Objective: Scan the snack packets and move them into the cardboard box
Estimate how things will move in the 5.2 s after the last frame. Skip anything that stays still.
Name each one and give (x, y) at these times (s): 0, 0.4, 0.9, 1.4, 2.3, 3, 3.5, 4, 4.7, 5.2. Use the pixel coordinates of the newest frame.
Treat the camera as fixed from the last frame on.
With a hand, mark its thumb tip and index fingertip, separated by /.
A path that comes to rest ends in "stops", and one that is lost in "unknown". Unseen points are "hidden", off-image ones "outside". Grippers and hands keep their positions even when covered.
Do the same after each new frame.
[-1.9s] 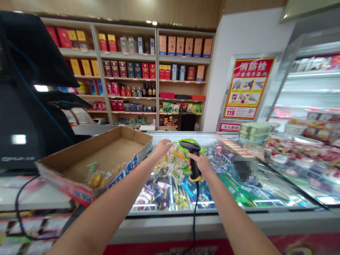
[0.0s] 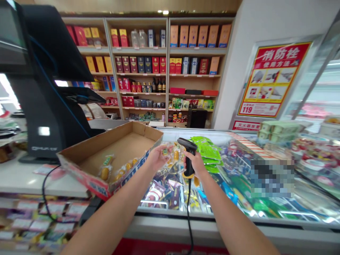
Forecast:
black and yellow barcode scanner: (189, 155) (183, 161) (183, 160) (197, 154) (198, 156) (189, 156) (188, 157) (188, 157) (185, 159) (185, 161)
clear-wrapped yellow snack packet: hidden hidden hidden hidden hidden hidden (127, 165) (136, 130) (163, 147) (164, 147)
left hand: (169, 147)/(168, 147) (170, 152)/(167, 145) (171, 154)/(168, 145) (174, 151)/(171, 146) (160, 142)/(161, 140) (129, 176)/(125, 173) (128, 169)/(126, 167) (135, 129)/(140, 132) (168, 152)/(163, 143) (168, 153)/(163, 144)
right hand: (183, 152)/(185, 156) (177, 159)/(178, 161) (177, 159)/(180, 164) (190, 150)/(191, 154) (191, 151)/(193, 156) (182, 153)/(185, 159) (182, 154)/(185, 160) (181, 154)/(184, 160) (178, 159)/(180, 162) (178, 159)/(181, 164)

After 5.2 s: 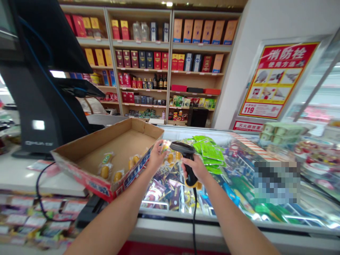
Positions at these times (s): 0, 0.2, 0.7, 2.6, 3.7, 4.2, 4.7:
black and yellow barcode scanner: (188, 161) (189, 159) (216, 159) (189, 156) (187, 161) (186, 163) (194, 155)
clear-wrapped yellow snack packet: (165, 146) (167, 148) (188, 153) hidden hidden hidden hidden
left hand: (169, 152)/(165, 143) (171, 153)/(166, 146) (188, 158)/(188, 153) unknown
right hand: (180, 158)/(183, 164) (182, 156)/(184, 160) (209, 153)/(210, 157) (181, 152)/(184, 159) (180, 160)/(183, 162) (178, 164)/(185, 168) (187, 150)/(190, 155)

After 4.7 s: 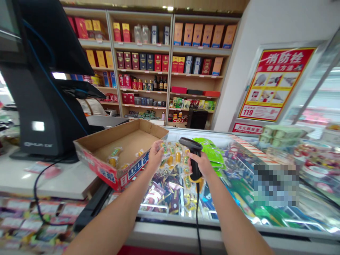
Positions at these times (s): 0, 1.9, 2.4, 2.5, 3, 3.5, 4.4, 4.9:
black and yellow barcode scanner: (194, 157) (201, 150) (198, 152) (194, 155) (186, 163) (188, 161) (208, 149) (204, 150)
clear-wrapped yellow snack packet: (140, 153) (151, 127) (168, 145) (165, 145) (166, 146) (166, 146) hidden hidden
left hand: (166, 147)/(163, 142) (149, 125)/(152, 126) (172, 146)/(169, 144) (170, 149)/(167, 144) (170, 152)/(168, 144) (171, 152)/(168, 145) (187, 142)/(184, 136) unknown
right hand: (188, 153)/(190, 157) (196, 147)/(197, 151) (194, 149)/(194, 153) (189, 152)/(189, 154) (179, 161)/(182, 165) (181, 159)/(183, 164) (205, 144)/(206, 148) (200, 145)/(201, 149)

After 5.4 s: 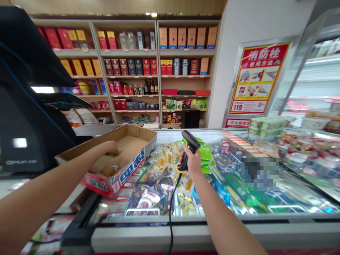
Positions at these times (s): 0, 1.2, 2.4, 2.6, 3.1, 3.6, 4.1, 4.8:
black and yellow barcode scanner: (188, 149) (172, 164) (190, 149) (189, 149) (187, 150) (185, 151) (180, 156) (172, 164)
clear-wrapped yellow snack packet: (115, 152) (153, 151) hidden hidden hidden hidden hidden hidden
clear-wrapped yellow snack packet: (111, 171) (111, 171) (111, 171) (111, 171) (123, 157) (136, 142) (152, 152) (152, 150)
left hand: (126, 148)/(121, 146) (158, 157)/(155, 147) (170, 149)/(163, 142) (160, 143)/(158, 141) unknown
right hand: (183, 146)/(185, 149) (165, 163)/(169, 167) (186, 145)/(188, 149) (185, 145)/(187, 150) (183, 146)/(184, 149) (181, 147)/(183, 152) (175, 152)/(176, 154) (165, 163)/(169, 168)

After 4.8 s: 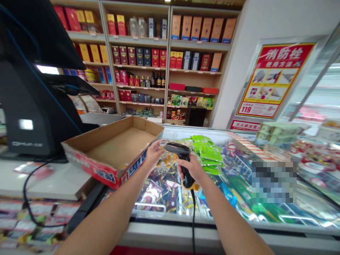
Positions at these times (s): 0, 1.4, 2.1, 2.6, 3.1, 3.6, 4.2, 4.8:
black and yellow barcode scanner: (183, 161) (196, 151) (195, 151) (193, 152) (184, 161) (184, 162) (192, 153) (197, 150)
clear-wrapped yellow snack packet: hidden hidden (115, 161) (163, 140) (164, 146) (164, 145) (163, 146) hidden
left hand: (168, 151)/(165, 142) (148, 132)/(147, 130) (131, 157)/(129, 153) (166, 139)/(165, 136) (169, 150)/(166, 143) (169, 151)/(166, 142) (168, 148)/(164, 143) (154, 137)/(152, 135)
right hand: (176, 160)/(179, 165) (191, 146)/(192, 153) (190, 146)/(191, 153) (188, 147)/(189, 154) (176, 158)/(179, 162) (176, 159)/(178, 163) (188, 148)/(188, 152) (193, 145)/(194, 151)

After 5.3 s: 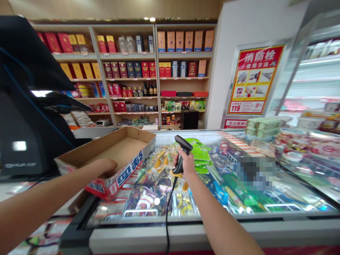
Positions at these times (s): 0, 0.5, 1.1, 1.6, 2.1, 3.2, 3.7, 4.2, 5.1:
black and yellow barcode scanner: (182, 153) (181, 153) (178, 157) (173, 161) (174, 161) (184, 152) (183, 152) (182, 153) hidden
clear-wrapped yellow snack packet: hidden (116, 155) (154, 152) (154, 153) (155, 152) (167, 151) hidden hidden hidden
right hand: (178, 149)/(179, 154) (176, 149)/(178, 155) (172, 152)/(174, 155) (167, 156)/(169, 159) (168, 156)/(169, 161) (180, 148)/(182, 152) (179, 148)/(181, 152) (177, 149)/(180, 154) unknown

